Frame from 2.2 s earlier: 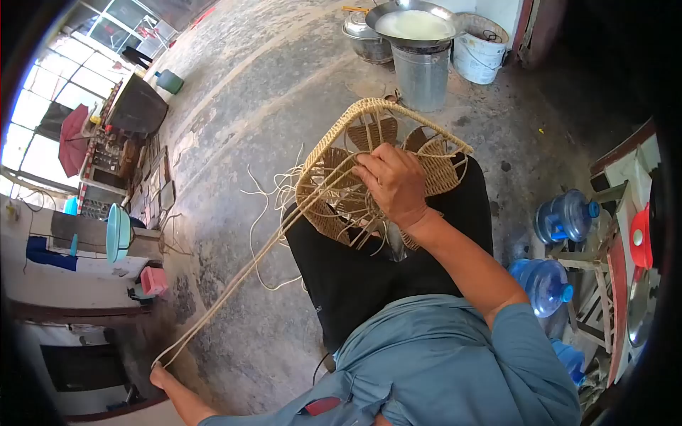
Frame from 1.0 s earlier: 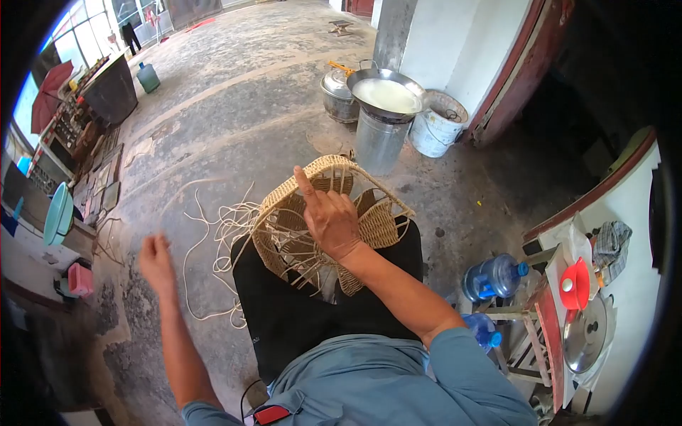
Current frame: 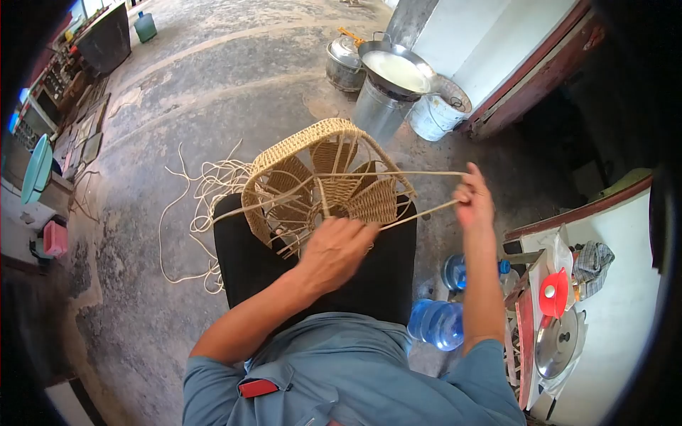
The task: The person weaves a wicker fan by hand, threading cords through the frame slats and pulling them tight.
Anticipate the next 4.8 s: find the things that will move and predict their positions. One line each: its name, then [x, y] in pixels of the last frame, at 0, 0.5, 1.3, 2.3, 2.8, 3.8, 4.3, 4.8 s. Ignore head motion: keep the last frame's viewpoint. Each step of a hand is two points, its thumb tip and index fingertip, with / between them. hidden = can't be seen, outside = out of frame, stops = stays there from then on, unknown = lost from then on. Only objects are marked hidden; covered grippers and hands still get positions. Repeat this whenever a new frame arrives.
long tan weaving cord: [421, 213] [347, 273] [191, 285] [152, 212] [170, 280] [340, 171] [377, 159] [343, 111]
left hand: [364, 244]/[375, 227] [202, 258]/[206, 250] [132, 253]/[130, 246] [61, 249]/[59, 239] [73, 270]/[70, 270] [312, 192]/[321, 178] [337, 174]/[336, 170] [331, 186]/[337, 175]
right hand: [464, 175]/[467, 162] [495, 238]/[498, 238] [408, 237]/[414, 224] [309, 181]/[319, 175] [314, 171]/[326, 146] [356, 178]/[356, 166] [424, 148]/[432, 136] [348, 176]/[367, 132]

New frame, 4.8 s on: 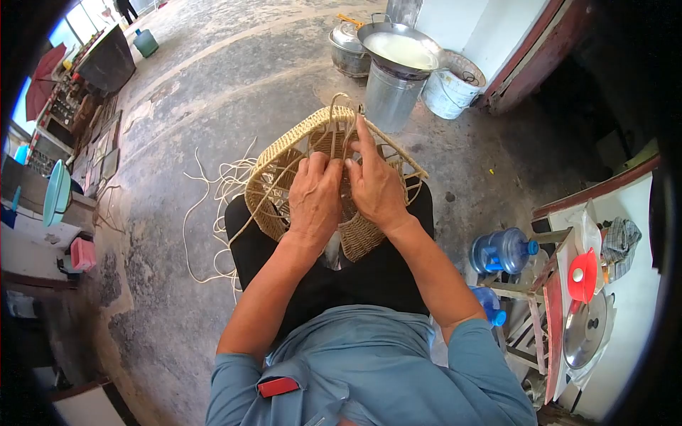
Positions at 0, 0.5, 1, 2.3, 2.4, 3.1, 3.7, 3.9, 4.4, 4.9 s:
long tan weaving cord: [337, 98] [338, 101] [467, 171] [452, 261] [454, 260] [455, 266] [211, 195] [193, 220] [226, 279] [323, 228]
left hand: [334, 177]/[340, 165] [343, 176]/[349, 164] [363, 172]/[366, 166] [364, 166]/[365, 164] [365, 163]/[367, 159] [367, 156]/[359, 145] [121, 225]/[120, 212] [82, 272]/[81, 262] [97, 363]/[97, 371] [283, 279]/[282, 259]
right hand: [352, 164]/[364, 116] [356, 163]/[376, 128] [531, 186]/[533, 179] [516, 373]/[516, 375] [514, 373]/[515, 375] [487, 230]/[500, 207] [350, 178]/[355, 162] [349, 178]/[354, 165] [373, 161]/[380, 158] [372, 162]/[381, 162]

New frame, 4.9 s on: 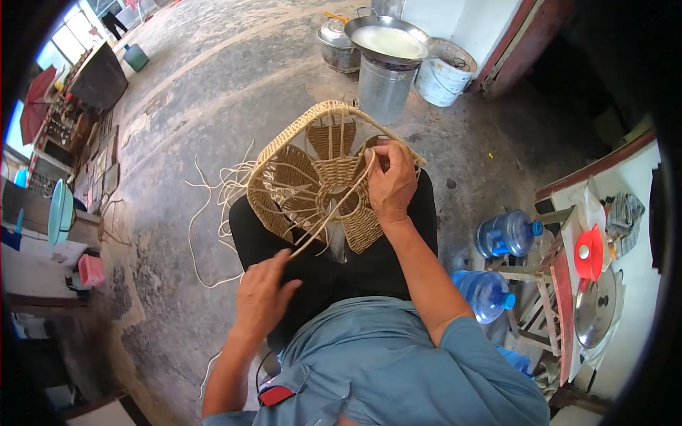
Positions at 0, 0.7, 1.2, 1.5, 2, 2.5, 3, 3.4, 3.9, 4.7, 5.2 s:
long tan weaving cord: [325, 222] [365, 175] [363, 168] [361, 201] [356, 192] [367, 195] [240, 180] [182, 242] [210, 281] [280, 173] [357, 131]
left hand: [289, 275]/[287, 255] [358, 149]/[357, 139] [346, 163]/[344, 155] [278, 141]/[278, 135] [324, 92]/[320, 85] [323, 149]/[316, 140] [148, 210]/[140, 198] [83, 315]/[84, 317] [118, 355]/[123, 359] [265, 217]/[264, 209] [326, 165]/[331, 155]
right hand: [368, 153]/[377, 153] [367, 160]/[368, 152] [362, 167]/[369, 150] [344, 178]/[340, 154] [329, 194]/[337, 152] [336, 183]/[339, 154] [313, 168]/[316, 160] [309, 166]/[316, 154] [312, 156]/[310, 110] [310, 150]/[312, 125] [393, 128]/[385, 116]

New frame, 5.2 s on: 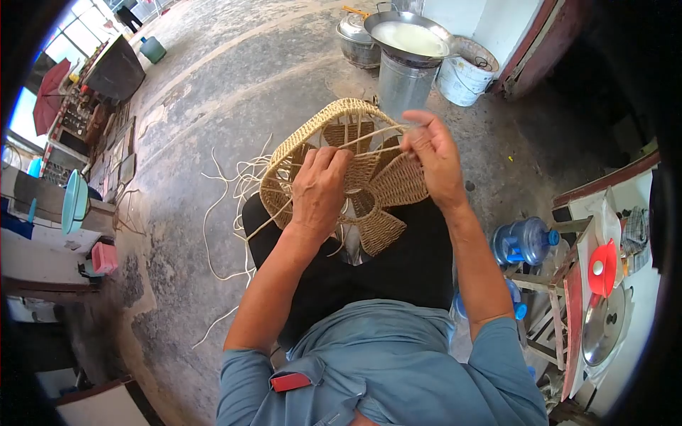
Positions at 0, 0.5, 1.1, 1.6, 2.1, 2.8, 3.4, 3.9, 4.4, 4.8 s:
long tan weaving cord: [375, 132] [338, 74] [326, 101] [480, 165] [477, 219] [474, 241] [470, 249] [347, 139] [348, 115] [344, 128]
left hand: [342, 167]/[347, 156] [350, 162]/[352, 154] [357, 169]/[362, 156] [378, 162]/[381, 157] [381, 164]/[381, 159] [379, 154]/[377, 152] [380, 146]/[376, 134] [332, 154]/[325, 146] [337, 110]/[337, 107] [345, 143]/[339, 133]
right hand: [412, 131]/[404, 118] [379, 155]/[388, 106] [378, 155]/[385, 121] [549, 188]/[550, 179] [531, 274]/[530, 284] [549, 332]/[545, 332] [537, 239]/[537, 234] [383, 179]/[379, 152] [351, 195]/[352, 151] [350, 191]/[353, 151]

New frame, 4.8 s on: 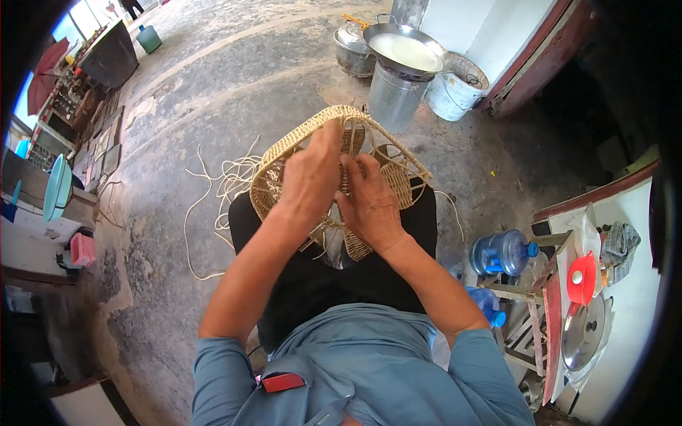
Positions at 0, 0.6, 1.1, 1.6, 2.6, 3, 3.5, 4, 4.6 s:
long tan weaving cord: [341, 133] [317, 151] [189, 199] [176, 271] [327, 143] [428, 214] [354, 253] [220, 249] [203, 301]
left hand: [341, 148]/[336, 137] [299, 156]/[294, 149] [103, 229]/[101, 232] [102, 335]/[110, 342] [305, 189]/[303, 165] [365, 242]/[363, 236] [226, 238]/[215, 241] [153, 248]/[149, 247] [122, 300]/[121, 298]
right hand: [341, 195]/[348, 156] [340, 179]/[340, 160] [318, 167]/[326, 159] [320, 156]/[324, 115] [327, 148]/[336, 124] [486, 172]/[488, 161] [493, 234]/[494, 240] [329, 173]/[337, 161] [320, 154]/[322, 133]

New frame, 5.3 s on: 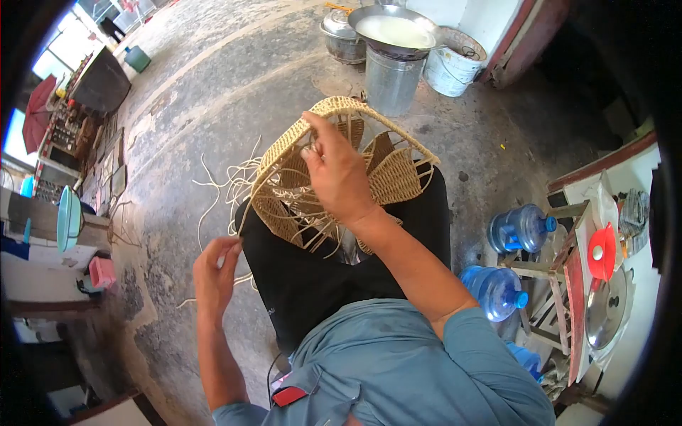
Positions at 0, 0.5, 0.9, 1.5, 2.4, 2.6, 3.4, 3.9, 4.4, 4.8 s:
long tan weaving cord: [245, 213] [333, 145] [350, 123] [321, 112] [474, 161] [477, 177] [464, 218] [447, 183] [312, 165] [239, 228]
left hand: [236, 247]/[235, 240] [317, 176]/[323, 159] [338, 158]/[339, 151] [339, 164]/[344, 151] [373, 155]/[374, 151] [373, 152]/[374, 149] [369, 143]/[371, 136] [376, 143]/[364, 132] [252, 190]/[248, 176] [142, 281]/[141, 276]
right hand: [306, 152]/[316, 112] [359, 149]/[355, 140] [392, 123]/[391, 109] [356, 147]/[360, 95] [536, 177]/[538, 171] [540, 210]/[541, 212] [516, 228]/[517, 232] [454, 165]/[461, 137] [371, 157]/[374, 148] [378, 150]/[382, 145]

